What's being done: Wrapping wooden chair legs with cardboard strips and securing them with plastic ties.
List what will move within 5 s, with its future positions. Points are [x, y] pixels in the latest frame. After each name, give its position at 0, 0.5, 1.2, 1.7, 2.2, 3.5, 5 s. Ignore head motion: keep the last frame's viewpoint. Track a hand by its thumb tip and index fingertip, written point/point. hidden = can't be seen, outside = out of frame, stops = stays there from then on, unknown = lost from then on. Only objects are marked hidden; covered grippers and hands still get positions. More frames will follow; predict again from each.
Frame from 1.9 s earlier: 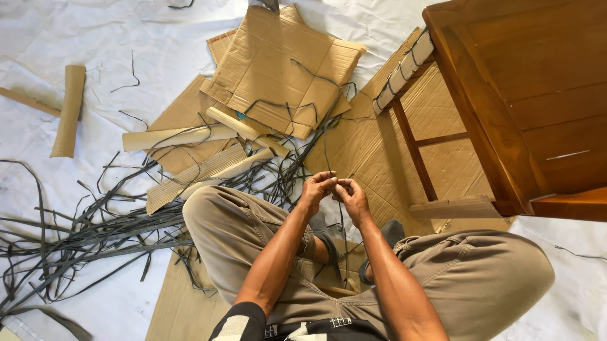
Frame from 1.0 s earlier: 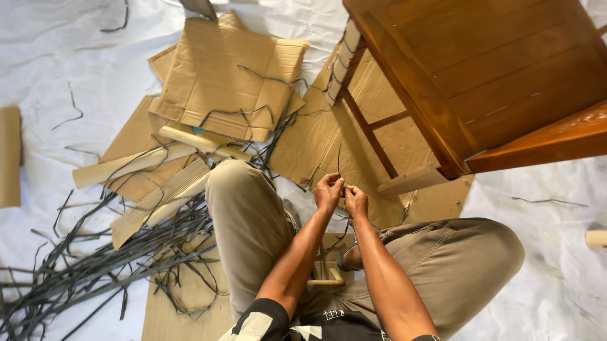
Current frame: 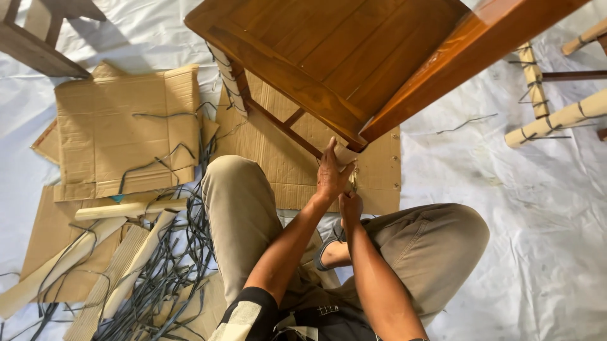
black plastic tie: [354, 188] [379, 162] [355, 161] [336, 150] [324, 141] [337, 158] [339, 161]
left hand: [355, 167]/[333, 138] [357, 159]/[349, 143] [357, 156]/[352, 137] [350, 168]/[340, 132] [332, 138]/[332, 136] [336, 158]/[340, 157] [341, 166]/[340, 166]
right hand: [340, 193]/[338, 196] [379, 161]/[376, 167] [337, 157]/[357, 140] [334, 152]/[350, 143] [332, 149]/[347, 145] [340, 144]/[359, 134] [345, 164]/[342, 162]

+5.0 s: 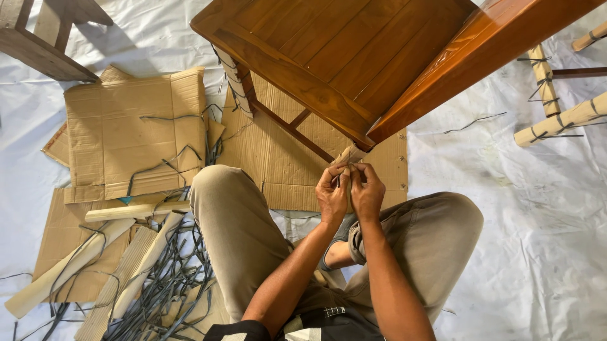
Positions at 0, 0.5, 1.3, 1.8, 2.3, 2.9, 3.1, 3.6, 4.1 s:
left hand: [349, 171]/[348, 171] [350, 176]/[348, 180] [352, 170]/[350, 166] [358, 170]/[359, 169] [354, 162]/[358, 166] [352, 154]/[355, 161] [350, 151]/[353, 160] [353, 160]/[352, 166] [357, 166]/[356, 168]
right hand: [353, 168]/[350, 167] [350, 165]/[346, 167] [349, 165]/[349, 169] [358, 172]/[354, 175] [357, 175]/[355, 170] [357, 177]/[353, 174] [362, 177]/[358, 175] [362, 185]/[358, 181] [362, 177]/[364, 172]

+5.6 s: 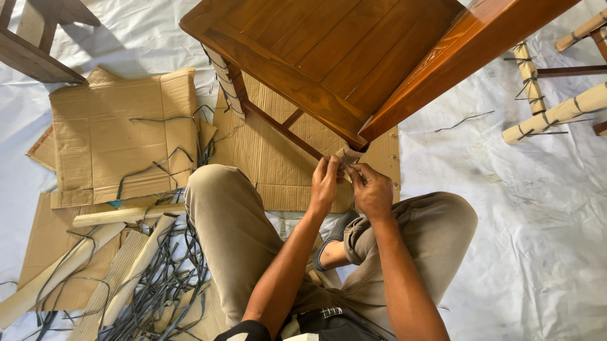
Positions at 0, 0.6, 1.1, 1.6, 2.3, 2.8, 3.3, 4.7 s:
black plastic tie: [345, 167] [344, 159] [345, 161] [343, 156] [348, 155] [349, 154] [353, 151] [348, 156]
left hand: [334, 157]/[341, 164] [332, 152]/[344, 162] [344, 167]/[344, 162] [322, 157]/[326, 158] [319, 147]/[322, 152] [316, 147]/[320, 153] [335, 153]/[343, 158] [336, 154]/[343, 161]
right hand: [350, 170]/[347, 170] [351, 163]/[349, 169] [350, 168]/[348, 174] [359, 163]/[357, 160] [366, 159]/[360, 158] [370, 155]/[363, 152] [371, 151]/[367, 151] [356, 167]/[349, 161]

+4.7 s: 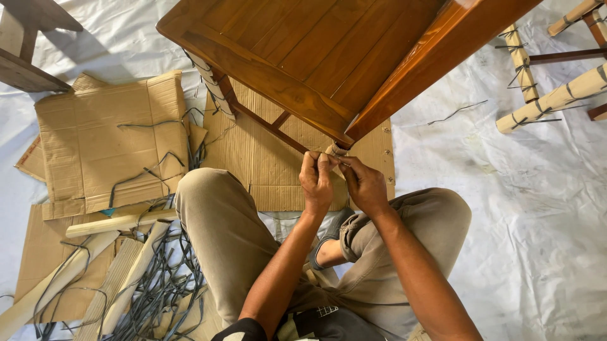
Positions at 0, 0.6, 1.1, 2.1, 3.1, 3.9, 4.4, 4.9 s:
left hand: [322, 155]/[330, 161] [333, 163]/[343, 155] [340, 161]/[343, 157] [338, 158]/[340, 156] [336, 155]/[335, 156] [332, 149]/[333, 153] [343, 152]/[341, 154] [346, 157]/[347, 154]
right hand: [343, 166]/[336, 160] [342, 158]/[342, 160] [348, 160]/[346, 162] [347, 158]/[344, 154] [341, 165]/[342, 160] [352, 164]/[352, 166] [345, 167]/[344, 170] [343, 173]/[341, 174]

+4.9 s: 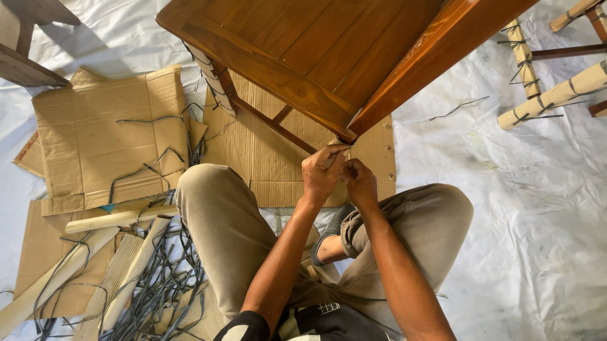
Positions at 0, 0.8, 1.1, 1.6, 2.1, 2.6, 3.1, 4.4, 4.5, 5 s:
black plastic tie: [346, 153] [340, 153] [330, 139] stops
wide black plastic strip: hidden hidden hidden hidden hidden hidden [186, 238] [152, 237] [152, 238] [177, 249]
left hand: [346, 153]/[347, 150] [328, 166]/[330, 158] [321, 178]/[322, 174] [288, 186]/[291, 181] [246, 208]/[249, 202] [230, 228]/[226, 223] [197, 244]/[193, 242] [165, 242]/[162, 241] [166, 243]/[162, 241] [180, 247]/[170, 244]
right hand: [342, 169]/[340, 170] [348, 162]/[346, 158] [325, 182]/[327, 181] [291, 189]/[293, 188] [245, 209]/[252, 212] [226, 229]/[235, 232] [217, 241]/[224, 240] [216, 243]/[219, 240] [217, 241]/[220, 238] [223, 243]/[225, 240]

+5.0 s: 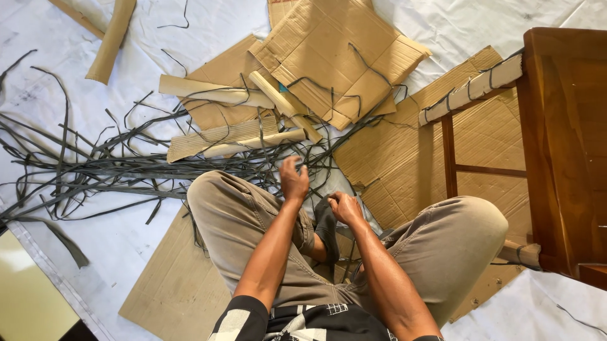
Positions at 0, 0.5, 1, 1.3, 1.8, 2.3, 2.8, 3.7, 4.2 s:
black plastic tie: hidden [326, 171] [329, 173] [348, 189] [356, 199] [334, 174] [329, 172] [346, 173] [367, 170]
small metal blade: hidden hidden [337, 193] [357, 168] [369, 164] [343, 179] [353, 185] hidden hidden
left hand: [304, 168]/[302, 159] [318, 195]/[314, 182] [325, 182]/[326, 173] [347, 193]/[354, 188] [351, 202]/[350, 202] [335, 169]/[335, 170] [298, 154]/[297, 159] [351, 173]/[349, 171] [373, 170]/[371, 168]
right hand: [329, 200]/[329, 199] [332, 202]/[332, 200] [334, 196]/[334, 193] [364, 170]/[355, 169] [375, 166]/[369, 170] [343, 181]/[340, 186] [356, 184]/[352, 189] [345, 182]/[344, 170] [374, 174]/[367, 177]

